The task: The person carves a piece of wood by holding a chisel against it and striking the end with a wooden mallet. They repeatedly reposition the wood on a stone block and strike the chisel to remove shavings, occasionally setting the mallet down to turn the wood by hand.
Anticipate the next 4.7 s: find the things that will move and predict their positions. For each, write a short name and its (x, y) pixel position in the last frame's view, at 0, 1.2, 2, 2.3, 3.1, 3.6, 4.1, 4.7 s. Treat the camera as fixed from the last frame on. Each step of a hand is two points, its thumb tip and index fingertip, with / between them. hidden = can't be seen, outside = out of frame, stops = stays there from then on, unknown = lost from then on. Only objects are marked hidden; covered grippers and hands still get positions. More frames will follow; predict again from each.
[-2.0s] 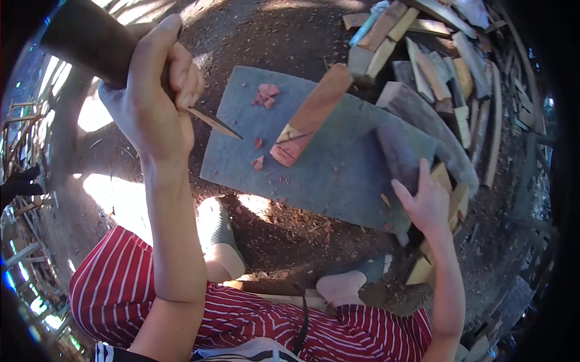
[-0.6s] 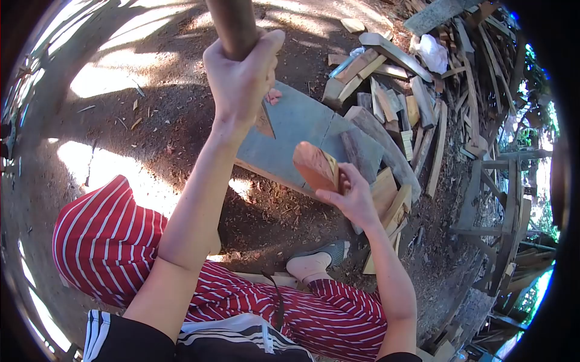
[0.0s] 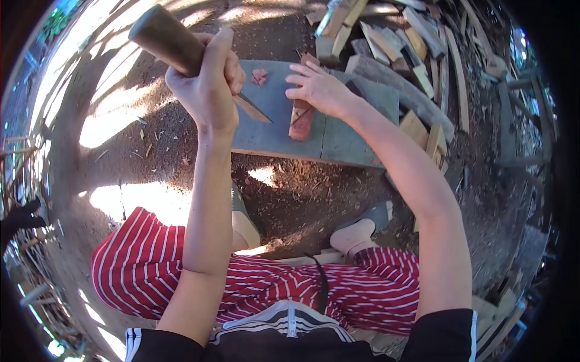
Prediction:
chisel with round wooden handle: (181, 52) (288, 82) (292, 82) (285, 102) (293, 82) (285, 84) (278, 87) (288, 39)
dark wooden block mallet: (357, 92) (374, 107) (456, 124) (436, 124) (416, 110) (498, 185) (442, 133) (357, 122)
reddish wood piece with carved end: (304, 107) (320, 97) stops
left hand: (226, 32)/(224, 44) (320, 74)/(314, 88) (317, 75)/(307, 83) (318, 85)/(304, 83) (317, 69)/(312, 80) (318, 77)/(303, 73) (307, 70)/(295, 76) (318, 32)/(307, 47)
right hand: (303, 95)/(290, 94) (366, 119)/(383, 104) (413, 61)/(392, 28) (372, 106)/(401, 79) (357, 106)/(374, 83) (399, 123)/(420, 79) (361, 122)/(376, 76) (347, 133)/(365, 122)

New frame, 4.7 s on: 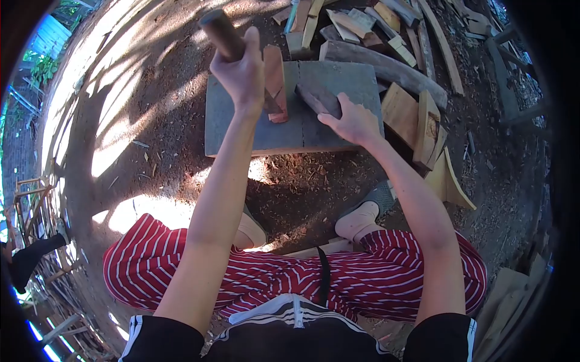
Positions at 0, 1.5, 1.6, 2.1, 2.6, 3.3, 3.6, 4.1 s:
chisel with round wooden handle: (230, 45) hidden (256, 84) (230, 66) (257, 75) (258, 87) (242, 75) (234, 83)
dark wooden block mallet: (323, 102) (261, 68) (264, 50) (314, 60) (330, 56) (281, 39) (293, 50) (313, 58)
left hand: (253, 31)/(250, 47) (276, 79)/(260, 81) (283, 78)/(267, 79) (257, 58)/(252, 63) (281, 73)/(274, 79) (279, 77)/(267, 86) (260, 71)/(257, 78) (261, 67)/(258, 76)
right hand: (322, 117)/(341, 102) (268, 101)/(296, 57) (257, 77)/(288, 42) (304, 84)/(318, 51) (283, 75)/(310, 33) (270, 84)/(301, 47) (277, 83)/(310, 25) (305, 87)/(332, 62)

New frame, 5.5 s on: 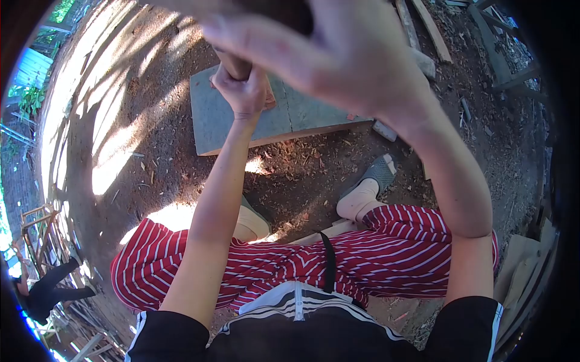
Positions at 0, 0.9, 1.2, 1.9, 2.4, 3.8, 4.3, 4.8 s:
chisel with round wooden handle: (237, 67) (237, 58) (234, 65) (230, 75) (226, 67) (185, 67) (164, 48) (133, 72)
dark wooden block mallet: (272, 11) (271, 5) (251, 15) (219, 29) (227, 34) (320, 65) (314, 62) (322, 70)
reddish wood piece with carved end: (269, 94) (269, 94) (269, 94) (269, 94) (269, 94) (269, 94) (269, 94) (239, 74)
left hand: (249, 61)/(243, 66) (260, 55)/(251, 60) (255, 56)/(245, 72) (257, 58)/(245, 64) (247, 57)/(239, 63) (202, 57)/(201, 65) (186, 32)/(187, 37) (154, 51)/(154, 60)
right hand: (224, 33)/outside (257, 64)/(276, 30) (247, 68)/(263, 22) (226, 81)/(255, 29) (236, 70)/(262, 15) (328, 82)/(345, 65) (328, 75)/(333, 54) (262, 71)/(249, 64)

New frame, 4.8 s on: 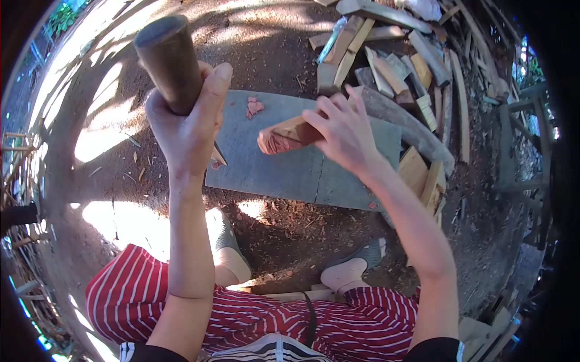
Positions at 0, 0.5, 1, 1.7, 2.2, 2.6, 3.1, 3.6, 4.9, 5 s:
chisel with round wooden handle: (179, 83) (153, 115) (163, 127) (177, 120) (185, 117) (173, 112) (277, 130) (330, 145) (323, 119) (320, 116)
dark wooden block mallet: (374, 158) (379, 171) (379, 171) (379, 171) (379, 171) (379, 171) (379, 171) (378, 167) (357, 188) (357, 187)
reddish wood piece with carved end: (297, 132) (317, 169) (298, 169) (304, 141) (303, 144) (304, 149) (319, 175) stops
left hand: (224, 67)/(217, 79) (213, 80)/(210, 90) (217, 89)/(216, 105) (209, 91)/(211, 115) (220, 92)/(217, 110) (202, 93)/(200, 110) (310, 127)/(300, 139) (337, 158)/(338, 137) (357, 116)/(338, 127) (355, 109)/(335, 121)
right hand: (318, 134)/(308, 121) (323, 186)/(338, 154) (317, 186)/(312, 157) (290, 184)/(293, 173) (330, 177)/(319, 150) (316, 144)/(298, 139) (362, 166)/(369, 137) (378, 182)/(389, 157) (355, 197)/(374, 180) (355, 195)/(375, 179)

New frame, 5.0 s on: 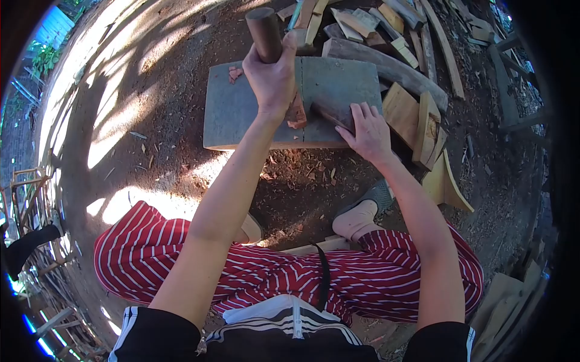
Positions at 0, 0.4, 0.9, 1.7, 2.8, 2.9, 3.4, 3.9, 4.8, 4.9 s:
chisel with round wooden handle: (268, 47) (268, 50) (263, 39) (282, 40) (287, 50) (288, 51) (265, 55) (264, 35) (279, 61) (276, 63)
dark wooden block mallet: (338, 117) (338, 116) (338, 113) (336, 112) outside outside (299, 88) (297, 92) (307, 94) (309, 87)
left hand: (293, 33)/(284, 48) (293, 41)/(285, 55) (291, 28)/(282, 43) (303, 38)/(297, 47) (306, 58)/(301, 57) (306, 57)/(301, 56) (290, 54)/(281, 58) (305, 47)/(294, 55) (300, 59)/(292, 63) (298, 59)/(290, 63)
right hand: (340, 127)/(354, 107) (341, 127)/(355, 108) (341, 127)/(355, 108) (340, 126)/(354, 108) (296, 14)/outside (313, 3)/outside (299, 106)/(310, 83) (300, 110)/(310, 85) (298, 109)/(311, 84) (301, 103)/(318, 87)

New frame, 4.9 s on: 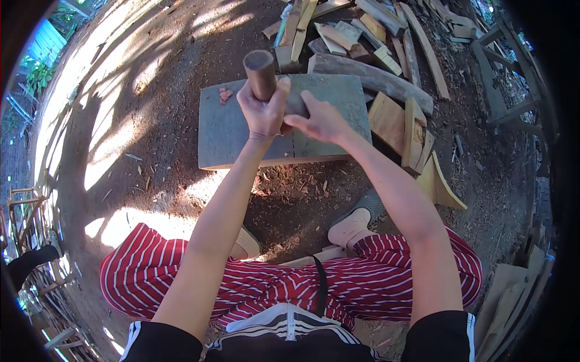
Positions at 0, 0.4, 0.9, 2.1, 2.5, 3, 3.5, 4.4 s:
chisel with round wooden handle: (263, 85) (261, 89) (242, 85) (246, 76) (242, 77) (256, 82) (257, 85) (261, 92)
dark wooden block mallet: (295, 105) (271, 34) (294, 57) (292, 103) (291, 104) (294, 104) (294, 60) (295, 57)
left hand: (283, 80)/(276, 84) (285, 84)/(276, 90) (268, 86)/(258, 92) (275, 67)/(269, 77) (271, 68)/(265, 77) (279, 72)/(273, 80) (288, 91)/(278, 94) (283, 89)/(273, 96)
right hand: (289, 121)/(304, 104) (270, 74)/(289, 32) (288, 97)/(311, 72) (289, 122)/(307, 106) (290, 123)/(306, 107) (292, 118)/(309, 101) (292, 93)/(314, 48) (298, 85)/(313, 44)

